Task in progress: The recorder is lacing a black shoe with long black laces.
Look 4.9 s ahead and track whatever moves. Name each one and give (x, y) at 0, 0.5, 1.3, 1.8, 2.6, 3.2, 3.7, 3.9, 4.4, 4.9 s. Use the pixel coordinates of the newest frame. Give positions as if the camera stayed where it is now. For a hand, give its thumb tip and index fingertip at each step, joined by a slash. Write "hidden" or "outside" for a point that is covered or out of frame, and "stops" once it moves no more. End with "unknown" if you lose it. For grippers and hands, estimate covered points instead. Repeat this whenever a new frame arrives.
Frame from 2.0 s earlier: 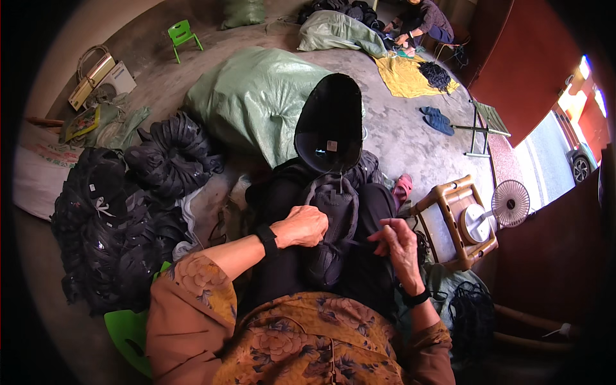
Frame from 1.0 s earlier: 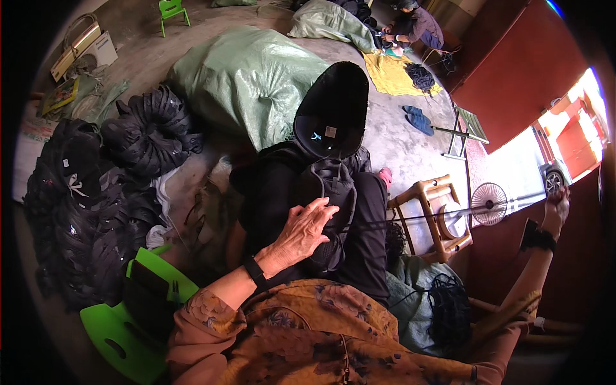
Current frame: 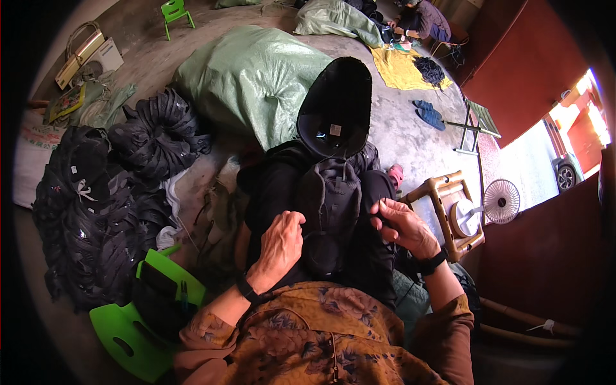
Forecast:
black shoe upper: (328, 216) (329, 216) (333, 215) (334, 218) (330, 216) (330, 216) (336, 217) (337, 215) (337, 212) (341, 217)
long black shoelace: (337, 231) (338, 228) (389, 152) (416, 152) (323, 227) (319, 232) (333, 231) (335, 231) (341, 230) (348, 228)
left hand: (299, 230)/(300, 223) (309, 232)/(309, 229) (321, 249)/(317, 204) (339, 211)/(346, 184) (165, 146)/(169, 141) (106, 189)/(110, 183) (313, 223)/(308, 222) (314, 223)/(311, 222) (320, 225)/(318, 228) (318, 228)/(317, 222)
right hand: (382, 203)/(373, 213) (374, 197)/(366, 204) (453, 78)/(432, 71) (541, 26)/(501, 0) (503, 241)/(503, 236) (359, 236)/(359, 236) (357, 237)/(361, 237) (357, 237)/(362, 237) (357, 235)/(361, 236) (364, 233)/(357, 224)

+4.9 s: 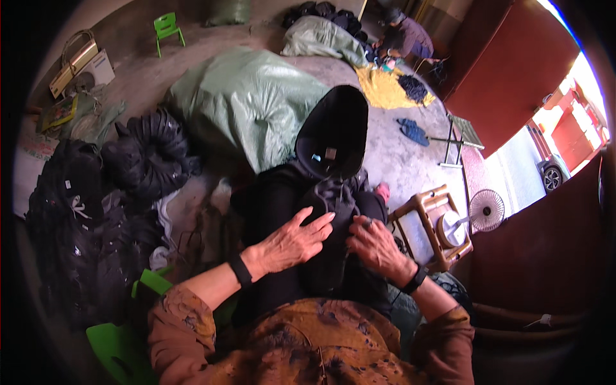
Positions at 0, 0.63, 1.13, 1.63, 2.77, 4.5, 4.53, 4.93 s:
long black shoelace: (341, 245) (336, 245) (358, 245) (348, 246) (406, 212) (415, 219) (415, 219) (429, 220)
left hand: (312, 247)/(312, 242) (318, 244)/(319, 242) (321, 251)/(326, 248) (312, 250)/(324, 247) (327, 247)/(337, 233) (312, 242)/(312, 241) (313, 242)/(312, 241) (302, 252)/(307, 246)
right hand: (356, 249)/(349, 241) (342, 248)/(342, 245) (491, 200)/(486, 201) (369, 237)/(368, 241) (503, 158)/(495, 161) (555, 169)/(556, 158) (565, 175)/(566, 163) unknown

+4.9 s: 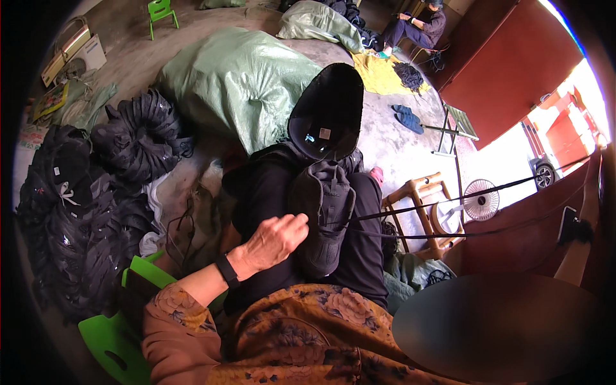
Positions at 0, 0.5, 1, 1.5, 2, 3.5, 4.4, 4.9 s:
long black shoelace: (424, 207) (433, 205) (322, 228) (308, 231) (325, 228) (325, 229) (333, 227) (334, 221)
left hand: (297, 235)/(302, 227) (352, 213)/(362, 194) (137, 159)/(141, 154) (106, 203)/(107, 196) (302, 218)/(305, 206) (311, 217)/(313, 210) (317, 216)/(325, 209) (310, 225)/(307, 224)

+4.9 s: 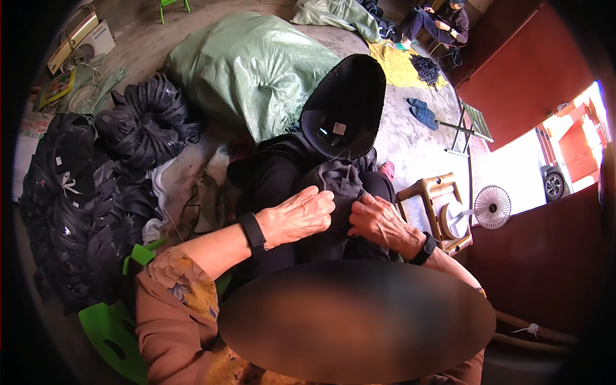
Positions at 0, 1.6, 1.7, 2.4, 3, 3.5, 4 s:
black shoe upper: (335, 208) (333, 211) (333, 211) stops
long black shoelace: (342, 221) (357, 224) (355, 228) (372, 212) (357, 214) (417, 212) (434, 210)
left hand: (317, 224)/(313, 223) (330, 240)/(330, 237) (329, 241)/(329, 238) (315, 219)/(318, 217) (338, 211)/(335, 215) (318, 218)/(325, 217) (319, 222)/(323, 217)
right hand: (354, 235)/(358, 225) (391, 216)/(387, 223) (376, 225)/(373, 233) (423, 205)/(420, 206) (336, 219)/(328, 217) (543, 183)/(537, 173) (584, 198)/(583, 188)

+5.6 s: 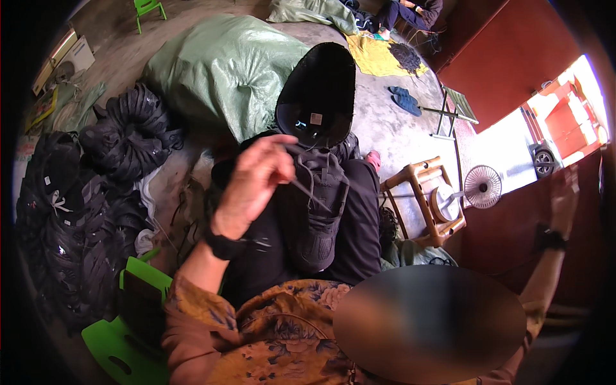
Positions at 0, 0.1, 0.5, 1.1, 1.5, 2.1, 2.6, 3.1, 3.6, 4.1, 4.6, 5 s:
long black shoelace: (321, 204) (321, 212) (314, 213) (312, 216) (324, 214) (331, 212) (331, 209) (403, 168) (340, 212) (348, 213) (355, 207) (356, 209)
left hand: (288, 152)/(296, 139) (227, 144)/(236, 135) (115, 161)/(118, 154) (267, 202)/(270, 200) (303, 209)/(301, 208) (312, 211)/(311, 207) (310, 209)/(310, 207) (302, 209)/(306, 210) (302, 212)/(304, 208) (333, 227)/(331, 224) (333, 228)/(339, 220) (300, 212)/(309, 203)
right hand: (572, 180)/(572, 170) (544, 197)/(539, 192) (393, 204)/(390, 204) (346, 214)/(351, 214) (347, 215)/(351, 216) (348, 214)/(350, 205) (342, 224)/(346, 218) (493, 101)/(486, 99) (465, 172)/(461, 177) (361, 207)/(354, 210) (381, 172)/(370, 169) (407, 203)/(400, 202)

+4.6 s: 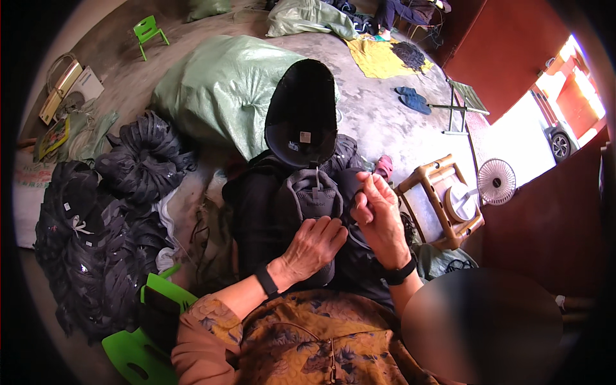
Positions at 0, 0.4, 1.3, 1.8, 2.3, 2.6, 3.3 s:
black shoe upper: (311, 219) (313, 225) (311, 225) (316, 224) (307, 232) (308, 226) (314, 227)
long black shoelace: (350, 218) (355, 218) (331, 217) (423, 186) (407, 207) (331, 221) (341, 215)
left hand: (332, 240)/(338, 231) (298, 226)/(305, 217) (317, 210)/(312, 201) (292, 234)/(291, 233) (314, 203)/(319, 186) (283, 169)/(287, 164) (316, 200)/(315, 183)
right hand: (372, 180)/(360, 178) (409, 207)/(402, 206) (321, 211)/(315, 218) (563, 134)/(564, 124) (543, 86)/(533, 82) (404, 199)/(401, 195) (386, 218)/(384, 213)

